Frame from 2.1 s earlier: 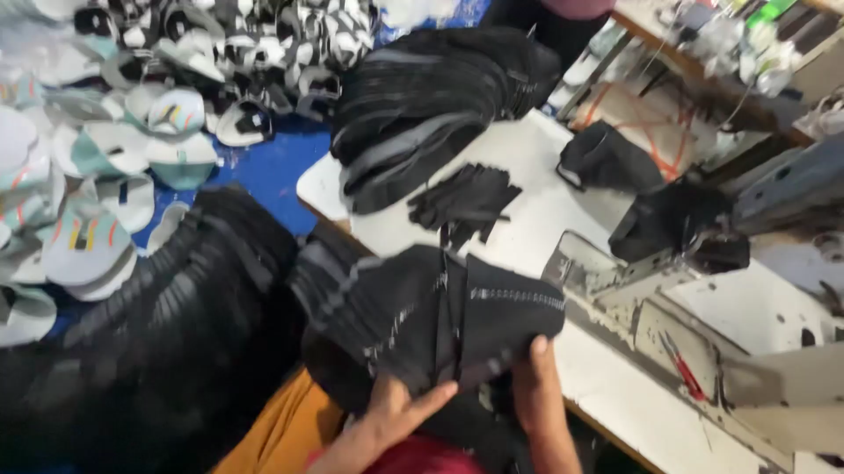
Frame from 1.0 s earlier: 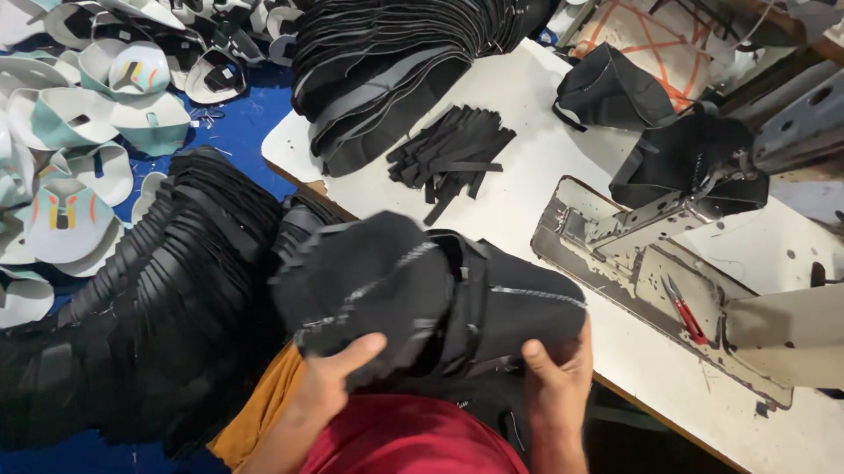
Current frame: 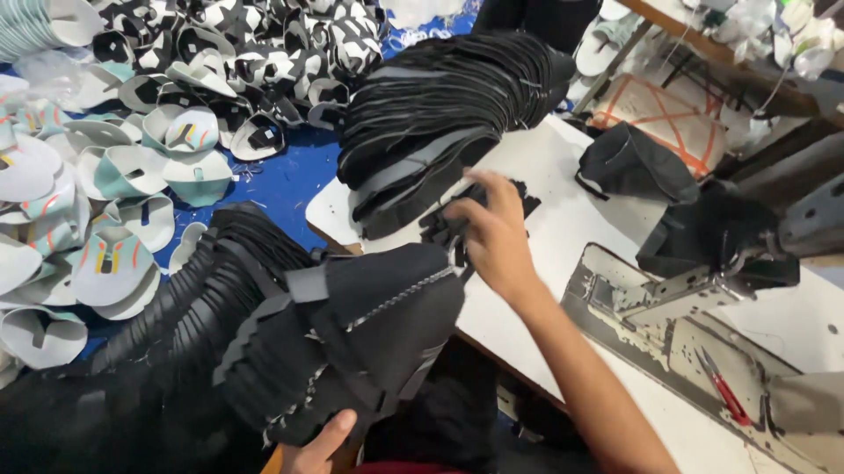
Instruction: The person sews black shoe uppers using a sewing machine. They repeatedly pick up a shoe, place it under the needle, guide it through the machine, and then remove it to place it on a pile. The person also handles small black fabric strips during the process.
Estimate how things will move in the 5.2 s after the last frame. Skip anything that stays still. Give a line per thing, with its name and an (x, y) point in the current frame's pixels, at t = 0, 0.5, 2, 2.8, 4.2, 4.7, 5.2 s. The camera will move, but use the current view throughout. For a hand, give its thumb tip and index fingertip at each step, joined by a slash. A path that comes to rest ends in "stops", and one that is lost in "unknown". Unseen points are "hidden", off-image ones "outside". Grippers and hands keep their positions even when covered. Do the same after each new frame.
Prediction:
short stack of black shoe uppers: (346, 345) hidden (373, 182) hidden hidden hidden hidden
long stack of black shoe uppers: (442, 112) (432, 101) (458, 111) (432, 92) stops
black shoe upper: hidden hidden hidden hidden (670, 393) (651, 317) (648, 312)
black shoe upper: (715, 234) (715, 234) (715, 234) (715, 234) (715, 234) (715, 234) (715, 216)
red thread snips: (724, 390) (724, 390) (724, 390) (724, 390) (724, 390) (747, 375) (770, 360)
right hand: (478, 229)/(457, 213) (435, 133)/(407, 132) (538, 132)/(545, 106) (539, 440)/(530, 419) (719, 396)/(729, 373) (709, 307)/(699, 307) (717, 357)/(720, 349)

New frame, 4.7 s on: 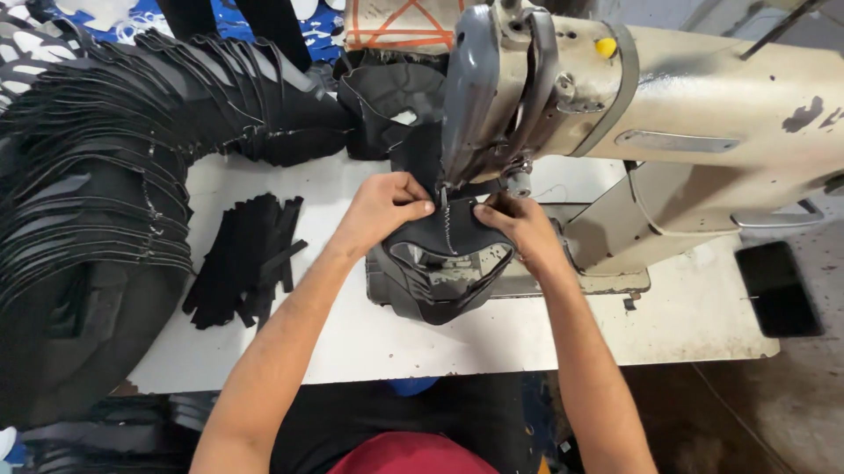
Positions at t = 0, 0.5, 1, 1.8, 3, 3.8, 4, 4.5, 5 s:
black shoe upper: (446, 250) (441, 248) (441, 248) (441, 248) (441, 248) (450, 267) stops
black shoe upper: (419, 151) (413, 147) (424, 117) (419, 119) hidden hidden hidden hidden hidden
red thread snips: (541, 254) (549, 228) (559, 198) hidden hidden hidden (521, 299) stops
black fabric strip: hidden hidden hidden hidden hidden (409, 301) (421, 299) (444, 274) (446, 278)
left hand: (429, 209)/(424, 203) (416, 178)/(398, 158) (440, 141)/(419, 108) (436, 135)/(416, 114) (298, 282)/(290, 269) (400, 307)/(393, 307) (402, 306)/(396, 307) (443, 250)/(433, 244) (443, 247)/(433, 243)
right hand: (481, 212)/(478, 213) (518, 242)/(520, 229) (559, 203)/(564, 199) (481, 177)/(500, 164) (505, 306)/(510, 284) (518, 278)/(522, 235) (507, 270)/(479, 251) (476, 262)/(462, 249) (470, 258)/(464, 252)

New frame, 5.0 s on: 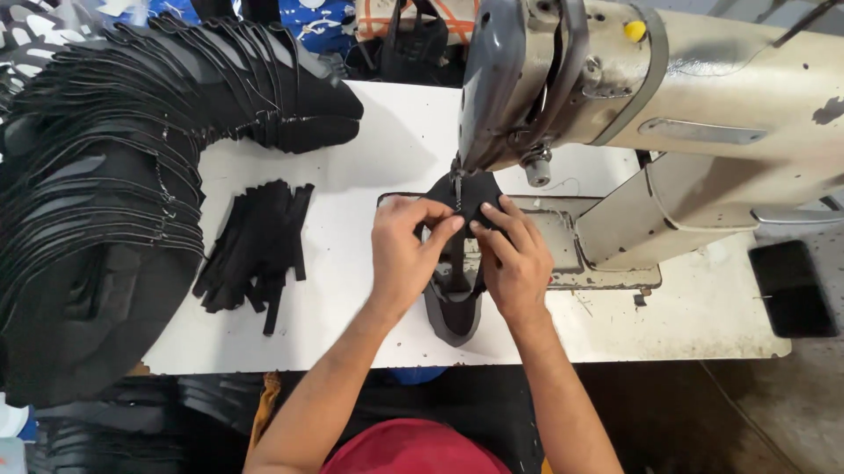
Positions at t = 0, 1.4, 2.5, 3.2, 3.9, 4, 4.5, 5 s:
black fabric strip: (458, 253) (452, 247) (460, 251) (459, 238) (490, 194) (490, 191) (472, 185) (452, 178)
left hand: (456, 223)/(447, 218) (433, 237)/(447, 218) (441, 226)/(452, 212) (440, 163)/(444, 148) (422, 216)/(398, 219) (403, 223)/(391, 220) (399, 236)/(407, 227) (437, 276)/(452, 239)
right hand: (482, 235)/(476, 229) (474, 230)/(469, 211) (704, 232)/(750, 203) (684, 247)/(750, 224) (689, 254)/(746, 224) (684, 257)/(743, 227) (656, 257)/(722, 229) (488, 287)/(472, 247)

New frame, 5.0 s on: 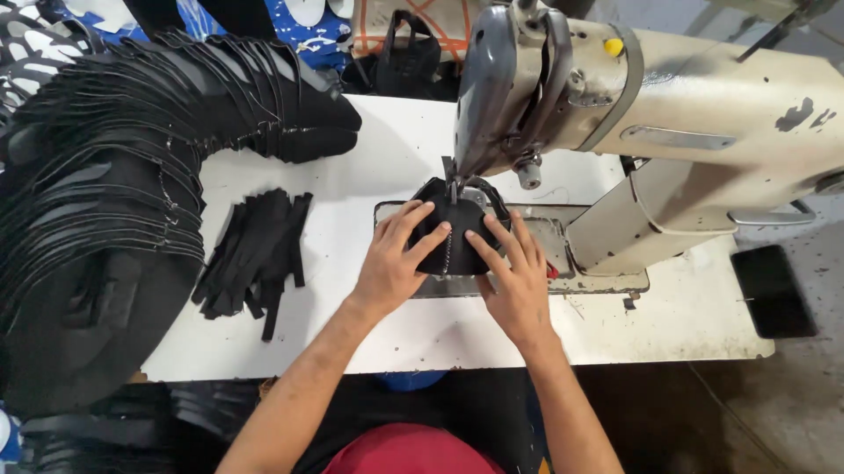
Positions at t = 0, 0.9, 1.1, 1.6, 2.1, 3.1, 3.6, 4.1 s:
black shoe upper: (456, 234) (455, 227) (456, 216) (451, 180) (448, 188) (443, 188) (453, 191) (442, 183)
black fabric strip: (448, 171) (447, 162) (446, 164) (429, 124) (429, 117) (406, 143) (448, 131) (424, 124)
left hand: (434, 267)/(448, 229) (428, 260)/(448, 215) (430, 248)/(446, 202) (434, 211)/(431, 188) (431, 156)/(420, 141) (421, 168)/(425, 182) (463, 152)/(454, 153) (445, 137)/(436, 144)
right hand: (483, 278)/(468, 237) (488, 268)/(469, 226) (491, 253)/(470, 209) (506, 227)/(501, 185) (485, 293)/(481, 283) (487, 293)/(480, 283) (482, 293)/(476, 284) (479, 294)/(473, 284)

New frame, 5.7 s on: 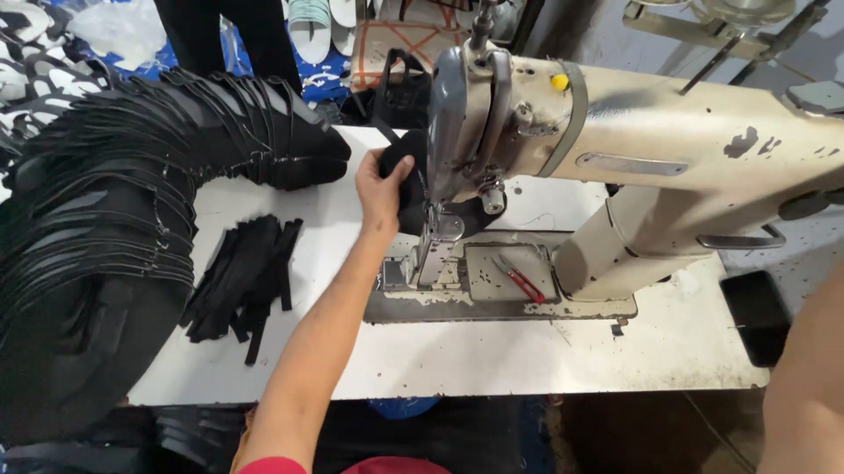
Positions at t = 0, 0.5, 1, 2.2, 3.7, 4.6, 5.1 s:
black shoe upper: (411, 182) (396, 173) (342, 213) (354, 245) (390, 212) stops
black fabric strip: (385, 133) (357, 133) (267, 229) (279, 248) (349, 267) stops
left hand: (410, 162)/(399, 160) (389, 157)/(378, 158) (320, 225)/(312, 235) (333, 249)/(321, 248) (371, 342)/(359, 320) (366, 343)/(360, 330) (366, 341)/(364, 334)

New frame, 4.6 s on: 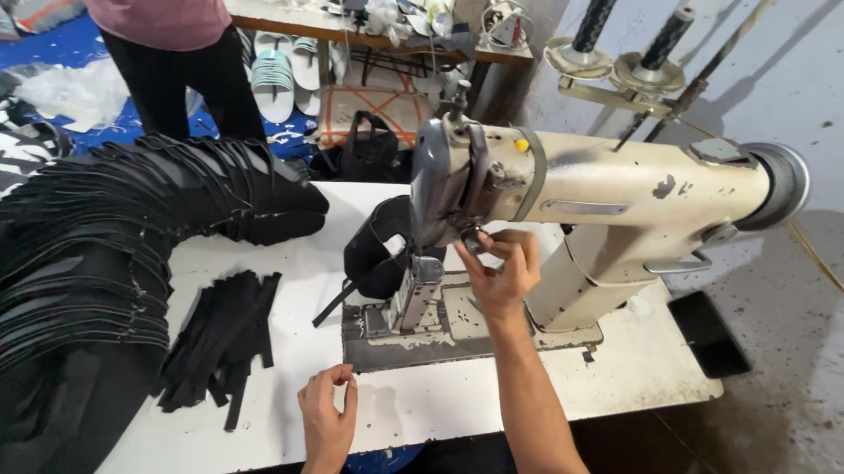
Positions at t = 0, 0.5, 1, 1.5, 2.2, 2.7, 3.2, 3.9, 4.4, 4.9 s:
black shoe upper: hidden hidden hidden hidden (79, 435) outside (345, 433) (434, 338) (417, 302) (411, 307)
left hand: (353, 386)/(346, 371) (352, 383)/(350, 376) (353, 381)/(353, 374) (351, 388)/(350, 378) outside outside (350, 392)/(364, 374) (425, 326)/(418, 304) (399, 259)/(399, 253) (355, 259)/(342, 251)
right hand: (458, 239)/(487, 242) (454, 241)/(479, 233) (457, 239)/(481, 235) (471, 245)/(485, 240) (428, 376)/(423, 372) (409, 401)/(400, 399) (413, 432)/(410, 394) (457, 324)/(465, 314) (437, 259)/(440, 264) (483, 297)/(486, 287)

